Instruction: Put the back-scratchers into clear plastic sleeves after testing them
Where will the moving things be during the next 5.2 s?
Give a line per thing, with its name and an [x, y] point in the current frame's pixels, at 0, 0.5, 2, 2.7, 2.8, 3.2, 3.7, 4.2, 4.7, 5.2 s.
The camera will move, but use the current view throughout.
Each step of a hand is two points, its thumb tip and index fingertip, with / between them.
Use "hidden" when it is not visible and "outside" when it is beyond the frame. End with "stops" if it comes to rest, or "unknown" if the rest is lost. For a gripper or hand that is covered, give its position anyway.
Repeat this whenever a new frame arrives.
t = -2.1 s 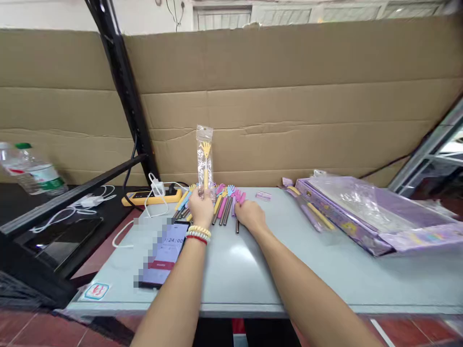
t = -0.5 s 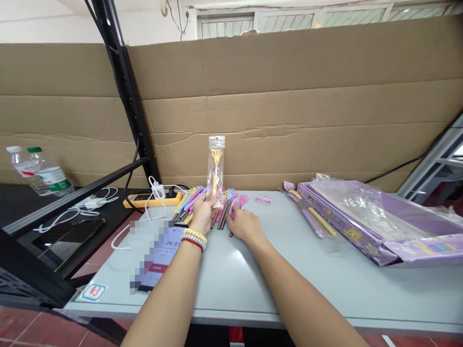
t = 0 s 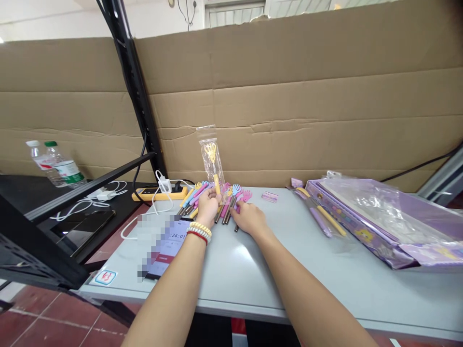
yellow back-scratcher in clear sleeve: [213, 168] [217, 167] [211, 167] [216, 171] [225, 173] [260, 193] [265, 198] [261, 194] [259, 195] [263, 194]
left hand: [222, 197]/[221, 191] [225, 198]/[223, 191] [218, 194]/[217, 189] [219, 194]/[221, 192] [226, 197]/[228, 196] [246, 209]/[245, 213] [239, 205]/[247, 206] [244, 204]/[240, 192] [240, 199]/[228, 193] [249, 207]/[243, 204]
right hand: [232, 208]/[236, 209] [234, 214]/[235, 209] [232, 217]/[233, 201] [225, 205]/[226, 197] [228, 195]/[229, 193] [253, 193]/[254, 201] [270, 198]/[261, 188] [270, 194]/[266, 189] [256, 194]/[259, 194] [258, 193]/[260, 193]

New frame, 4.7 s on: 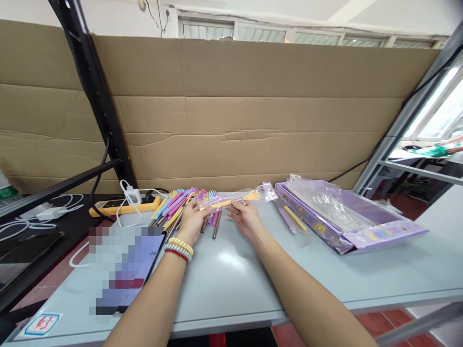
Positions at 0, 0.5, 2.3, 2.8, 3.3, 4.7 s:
yellow back-scratcher in clear sleeve: [233, 200] [237, 199] [180, 191] [173, 225] [189, 242] [208, 217]
small purple label card: [244, 201] [244, 201] [244, 201] [244, 201] [244, 201] [249, 192]
left hand: [215, 206]/[203, 201] [224, 213]/[218, 211] [188, 218]/[182, 219] [185, 254]/[178, 262] [199, 278]/[195, 285] [213, 248]/[207, 251]
right hand: [230, 200]/[233, 199] [232, 199]/[235, 198] [219, 222]/[215, 219] [201, 215]/[197, 215] [253, 217]/[250, 220] [245, 201]/[250, 190]

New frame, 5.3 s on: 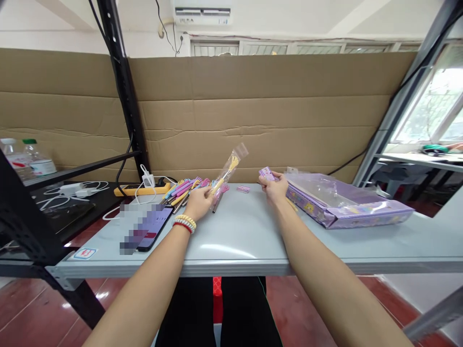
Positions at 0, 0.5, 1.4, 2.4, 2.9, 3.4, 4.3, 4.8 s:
yellow back-scratcher in clear sleeve: [225, 173] [228, 186] [229, 191] [233, 192] [230, 190] [229, 191] [231, 191] [233, 191]
small purple label card: [266, 174] [263, 178] [254, 180] [262, 179] [262, 180] [264, 181] stops
right hand: [256, 174]/[272, 173] [259, 178]/[267, 179] [257, 189]/[256, 189] [264, 186]/[265, 186] [263, 188]/[266, 185] [259, 186]/[260, 186] [265, 183]/[264, 182] [265, 183]/[268, 181]

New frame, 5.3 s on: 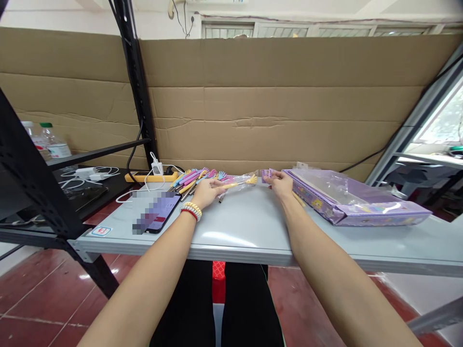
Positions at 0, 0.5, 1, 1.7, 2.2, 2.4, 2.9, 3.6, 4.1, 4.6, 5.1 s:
small purple label card: [267, 175] [265, 178] [263, 178] [263, 178] [264, 177] [263, 177] [261, 176] [257, 179] [260, 178] [262, 176] [263, 181]
right hand: [264, 178]/[270, 175] [267, 182]/[264, 176] [266, 181]/[267, 176] [266, 188]/[263, 182] [262, 187]/[265, 181] [261, 187]/[266, 183] [258, 184]/[261, 182] [258, 186]/[258, 182] [265, 185]/[263, 181] [256, 181]/[260, 177] [262, 181]/[265, 183]

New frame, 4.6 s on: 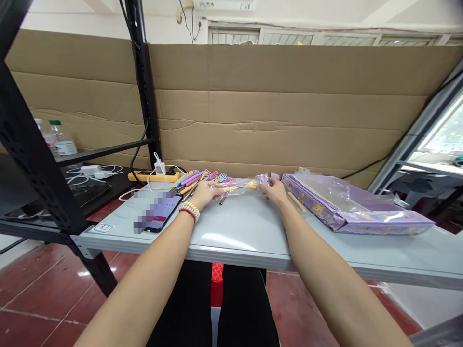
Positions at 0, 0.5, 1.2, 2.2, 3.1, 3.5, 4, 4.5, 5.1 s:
yellow back-scratcher in clear sleeve: [240, 186] [240, 189] [244, 186] [242, 186] [246, 193] [246, 178] [224, 165] [222, 161] [281, 175]
small purple label card: [263, 180] [264, 185] [267, 181] [266, 180] [271, 175] [265, 158] [221, 138] [215, 128] [274, 150]
right hand: [257, 185]/[261, 181] [263, 185]/[266, 187] [267, 184]/[268, 186] [263, 181]/[269, 181] [268, 177]/[273, 176] [268, 166]/[270, 173] [220, 192]/[222, 193] [226, 193]/[225, 194] [282, 186]/[287, 192]

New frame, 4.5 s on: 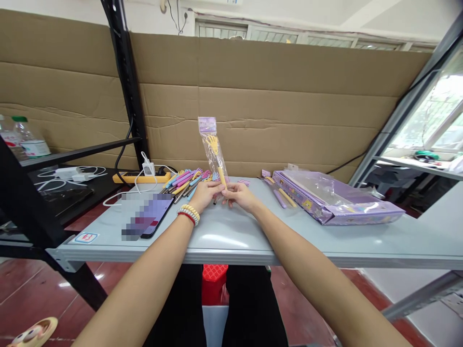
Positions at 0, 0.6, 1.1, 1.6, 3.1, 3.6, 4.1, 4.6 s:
yellow back-scratcher in clear sleeve: [216, 160] [274, 172] [276, 186] [275, 187] [287, 192] stops
small purple label card: [208, 125] [266, 147] [266, 170] stops
pink back-scratcher with metal shaft: [222, 185] [222, 185] [222, 185] [222, 185] [222, 185] [248, 179] [254, 181] [265, 181]
pink handle grip: hidden hidden hidden hidden [219, 187] [219, 187] [219, 190] [227, 192]
left hand: [228, 186]/[227, 188] [222, 193]/[223, 193] [220, 198]/[223, 200] [220, 198]/[222, 199] [221, 197]/[215, 201] [236, 197]/[229, 199] [221, 197]/[219, 195] [217, 193]/[217, 193]
right hand: [221, 192]/[219, 193] [274, 183]/[279, 188] [279, 191]/[287, 193] [276, 193]/[283, 192] [247, 187]/[246, 191] [242, 176]/[243, 184] [252, 178]/[252, 183] [259, 180]/[260, 181]

